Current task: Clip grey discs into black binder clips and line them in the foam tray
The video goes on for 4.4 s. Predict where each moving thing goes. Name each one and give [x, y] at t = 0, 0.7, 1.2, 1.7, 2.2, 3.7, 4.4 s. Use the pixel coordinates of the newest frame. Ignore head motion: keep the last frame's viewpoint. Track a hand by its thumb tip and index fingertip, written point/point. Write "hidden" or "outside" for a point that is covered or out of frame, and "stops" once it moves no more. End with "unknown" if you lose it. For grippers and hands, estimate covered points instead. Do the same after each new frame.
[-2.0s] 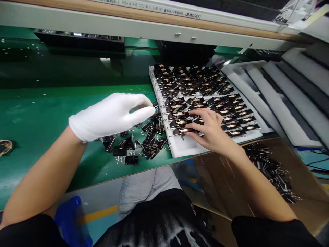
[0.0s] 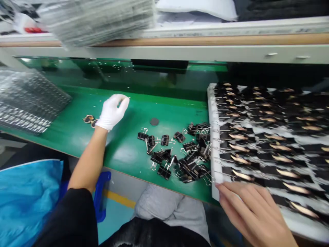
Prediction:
grey disc: [154, 121] [154, 121] [154, 121] hidden hidden [143, 120] [210, 128]
rose-gold watch case: [95, 123] [116, 121] [130, 119] [139, 119] [148, 119] [139, 119] [208, 126]
rose-gold watch case: [88, 119] [105, 112] [129, 111] [129, 109] hidden [130, 108] [130, 108]
left hand: [128, 99]/[129, 100] [122, 117]/[123, 114] [135, 120]/[125, 108] [152, 125]/[158, 116] [140, 114]/[139, 110] [143, 126]/[146, 112] [175, 122]/[174, 116]
right hand: [223, 192]/[214, 188] [180, 182]/[171, 182] [170, 193]/[160, 195] [172, 191]/[165, 190] [170, 191]/[164, 189] [222, 192]/[212, 189] [204, 126]/[201, 125]

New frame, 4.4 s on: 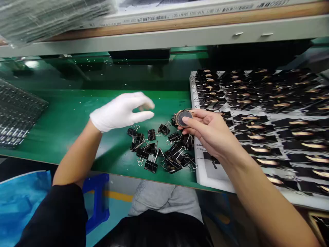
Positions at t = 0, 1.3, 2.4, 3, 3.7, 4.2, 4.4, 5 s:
grey disc: [185, 119] [181, 121] [196, 111] [202, 108] [184, 123] [185, 127] [188, 122] [188, 117]
rose-gold watch case: [179, 117] [177, 126] [196, 107] [200, 104] [185, 118] [184, 122] [187, 118] [186, 113]
black binder clip: hidden [176, 114] [184, 112] [196, 121] [187, 130] [180, 137] [186, 135] [188, 129]
black binder clip: hidden hidden hidden hidden [177, 116] [176, 117] [172, 111] [170, 116]
left hand: [153, 117]/[153, 111] [175, 119]/[155, 121] [173, 112]/[159, 123] [169, 126]/[165, 123] [175, 112]/[156, 119] [176, 112]/[154, 118] [167, 104]/[150, 117] [169, 115]/[153, 122]
right hand: [178, 118]/[178, 117] [175, 123]/[175, 120] [190, 113]/[190, 108] [197, 105]/[197, 109] [180, 125]/[176, 119] [180, 129]/[175, 127] [182, 123]/[179, 125] [181, 114]/[181, 117]

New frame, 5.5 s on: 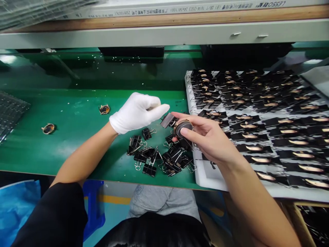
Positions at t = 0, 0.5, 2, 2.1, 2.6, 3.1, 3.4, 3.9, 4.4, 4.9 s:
grey disc: [184, 128] [183, 131] [188, 135] [189, 132] [188, 129] [188, 125] [188, 124] hidden hidden hidden
rose-gold watch case: [182, 123] [182, 127] hidden hidden [186, 127] [189, 118] [189, 118] [190, 118] [196, 135] [196, 136]
black binder clip: [185, 143] hidden hidden hidden hidden [201, 122] [201, 122] [201, 121] [208, 135] [209, 138]
black binder clip: [168, 121] [179, 117] [181, 132] [181, 130] [176, 122] [176, 120] [177, 120] [177, 117] [180, 131] [182, 133]
left hand: [166, 107]/[147, 116] [176, 117]/[149, 121] [175, 130]/[152, 132] [174, 128]/[154, 132] [182, 113]/[165, 136] [178, 124]/[162, 130] [180, 124]/[165, 133] [180, 125]/[171, 122] [185, 143]/[180, 129] [185, 145]/[184, 130]
right hand: [179, 129]/[175, 126] [176, 134]/[175, 132] [179, 137]/[178, 138] [179, 135]/[179, 135] [185, 124]/[180, 120] [185, 128]/[187, 117] [184, 126]/[188, 118] [188, 132]/[191, 113] [198, 138]/[195, 136] [201, 145]/[197, 133]

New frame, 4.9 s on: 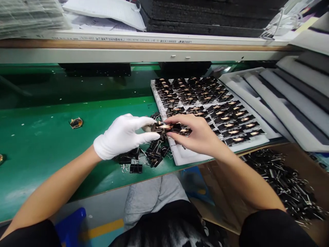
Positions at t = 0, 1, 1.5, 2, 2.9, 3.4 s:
rose-gold watch case: [164, 126] [189, 149] stops
black binder clip: [176, 128] [190, 142] [197, 149] stops
black binder clip: [155, 127] [182, 151] stops
pile of black binder clips: [146, 151] [146, 151] [146, 151] [143, 146] [138, 145] [134, 137]
left hand: [159, 134]/[157, 125] [152, 126]/[153, 123] [141, 159]/[140, 127] [129, 155]/[115, 136] [159, 125]/[158, 113] [118, 132]/[121, 116]
right hand: [170, 132]/[165, 124] [193, 149]/[192, 147] [158, 185]/[162, 168] [140, 169]/[150, 147] [146, 145]/[148, 133] [148, 147]/[151, 131]

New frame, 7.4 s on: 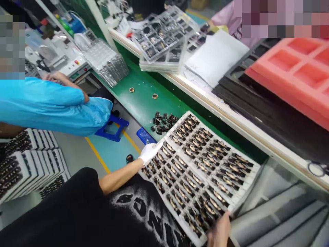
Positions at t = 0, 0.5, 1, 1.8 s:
white foam tray of clipped parts: [198, 175] [126, 151] [76, 174] [11, 203]
left hand: [162, 143]/[157, 151] [92, 157]/[96, 167] unknown

